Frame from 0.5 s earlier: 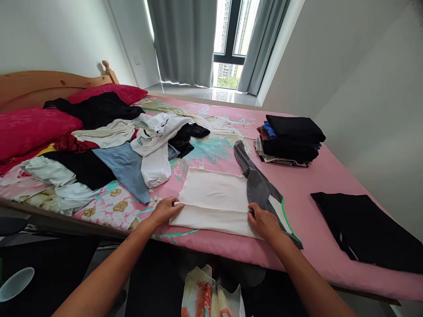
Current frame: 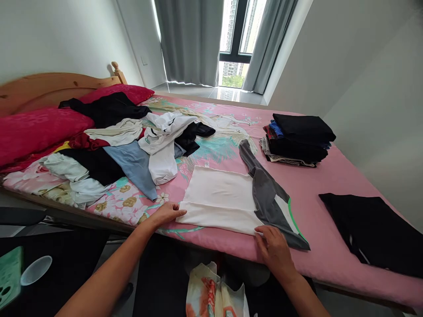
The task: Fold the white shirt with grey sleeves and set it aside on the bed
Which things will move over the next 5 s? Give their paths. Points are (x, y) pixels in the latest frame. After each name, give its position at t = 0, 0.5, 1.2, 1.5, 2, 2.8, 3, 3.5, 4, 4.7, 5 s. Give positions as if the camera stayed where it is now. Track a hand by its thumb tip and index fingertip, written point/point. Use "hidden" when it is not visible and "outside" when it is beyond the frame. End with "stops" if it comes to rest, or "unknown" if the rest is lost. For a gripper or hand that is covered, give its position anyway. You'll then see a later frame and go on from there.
white shirt with grey sleeves: (235, 203) (233, 199) (237, 200) (241, 201) (238, 202) (241, 198) (239, 205) (250, 201) (247, 201) (239, 202) (238, 203)
right hand: (259, 235)/(256, 231) (306, 251)/(305, 240) (304, 242)/(307, 250) (291, 240)/(287, 229) (254, 247)/(254, 228) (262, 246)/(258, 224) (261, 246)/(258, 223) (263, 245)/(259, 221) (259, 247)/(257, 224) (257, 248)/(254, 234) (258, 248)/(254, 234)

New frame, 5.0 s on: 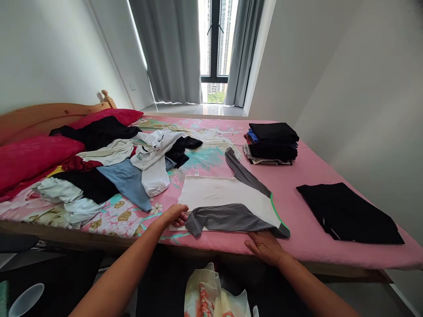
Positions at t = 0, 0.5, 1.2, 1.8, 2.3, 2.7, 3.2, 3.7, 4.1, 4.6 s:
left hand: (194, 213)/(189, 214) (189, 209)/(184, 211) (189, 205)/(186, 207) (187, 208)/(187, 206) (207, 203)/(207, 201) (242, 198)/(239, 201) (246, 199)/(242, 198) (237, 206)/(241, 204) (197, 226)/(194, 208) (184, 233)/(190, 219)
right hand: (247, 242)/(244, 231) (247, 242)/(245, 230) (254, 243)/(256, 229) (277, 232)/(274, 221) (274, 229)/(270, 222) (275, 227)/(271, 223) (276, 226)/(270, 222) (267, 223)/(261, 215) (237, 223)/(238, 209) (258, 235)/(248, 219)

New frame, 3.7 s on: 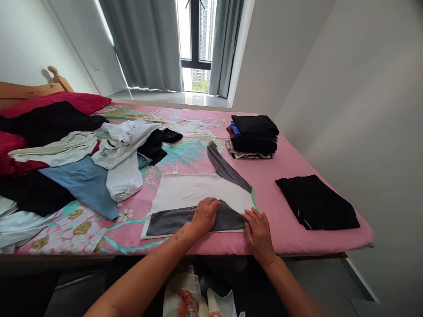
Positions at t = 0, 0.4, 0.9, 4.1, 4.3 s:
white shirt with grey sleeves: (202, 201) (202, 205) (201, 205) (200, 212) (199, 213)
left hand: (216, 208)/(221, 204) (173, 233)/(170, 213) (157, 243)/(165, 226) (155, 203)/(160, 203) (154, 206)/(159, 207)
right hand: (247, 224)/(240, 215) (217, 225)/(218, 209) (237, 236)/(227, 220) (261, 195)/(261, 192) (257, 205)/(257, 201)

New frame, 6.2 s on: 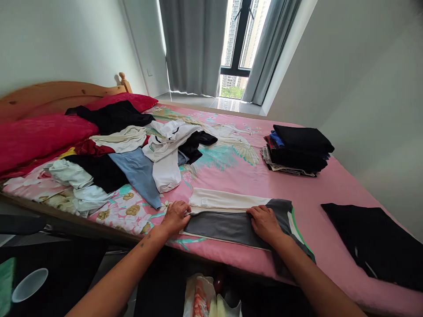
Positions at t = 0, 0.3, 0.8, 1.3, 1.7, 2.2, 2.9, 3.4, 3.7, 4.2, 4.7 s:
left hand: (188, 215)/(190, 213) (186, 216)/(189, 215) (188, 214)/(189, 215) (188, 209)/(190, 203) (206, 228)/(207, 210) (194, 197)/(195, 197) (193, 202)/(197, 202) (195, 195)/(195, 195) (197, 185)/(196, 185) (201, 187)/(198, 184) (201, 187)/(200, 185)
right hand: (254, 218)/(247, 213) (257, 220)/(250, 215) (255, 223)/(255, 221) (253, 214)/(248, 204) (240, 233)/(240, 217) (305, 227)/(300, 224) (283, 207)/(282, 203) (204, 202)/(202, 199) (206, 196)/(204, 195) (208, 206)/(203, 202) (262, 197)/(261, 196)

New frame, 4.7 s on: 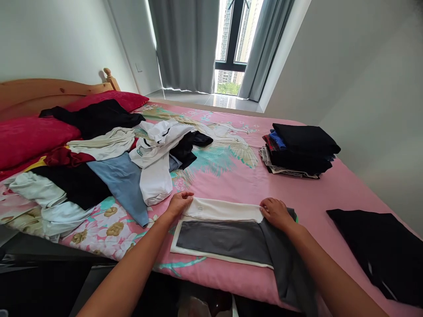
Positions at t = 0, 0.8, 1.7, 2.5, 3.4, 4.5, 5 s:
white shirt with grey sleeves: (238, 232) (240, 232) (242, 234) (274, 261) (254, 235) (242, 233) (246, 236)
left hand: (194, 199)/(194, 195) (188, 233)/(191, 227) (217, 274)/(224, 268) (342, 313)/outside outside outside (235, 245)/(232, 236)
right hand: (264, 207)/(262, 206) (296, 276)/(297, 256) (318, 270)/(311, 254) outside (287, 232)/(277, 220) (281, 218)/(281, 207) (284, 215)/(282, 207)

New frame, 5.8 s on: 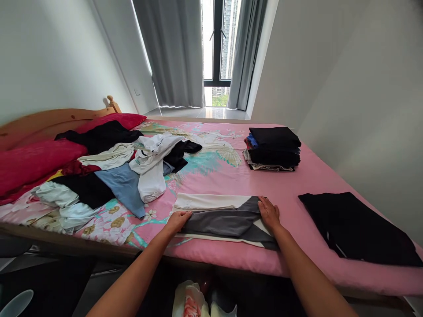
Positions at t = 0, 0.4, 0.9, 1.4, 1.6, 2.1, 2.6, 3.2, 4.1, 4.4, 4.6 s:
left hand: (194, 211)/(189, 220) (188, 214)/(184, 224) (191, 214)/(187, 215) (191, 216)/(190, 212) (191, 217)/(189, 214) (195, 217)/(191, 220) (188, 208)/(186, 209) (185, 205)/(182, 209) (224, 232)/(223, 231) (239, 224)/(234, 225) (240, 219)/(234, 225)
right hand: (260, 202)/(258, 197) (259, 202)/(258, 198) (261, 201)/(258, 197) (261, 202)/(258, 198) (261, 202)/(258, 198) (261, 202)/(258, 198) (264, 202)/(264, 195) (264, 204)/(268, 196) (266, 203)/(265, 197) (259, 200)/(257, 197) (259, 201)/(255, 199)

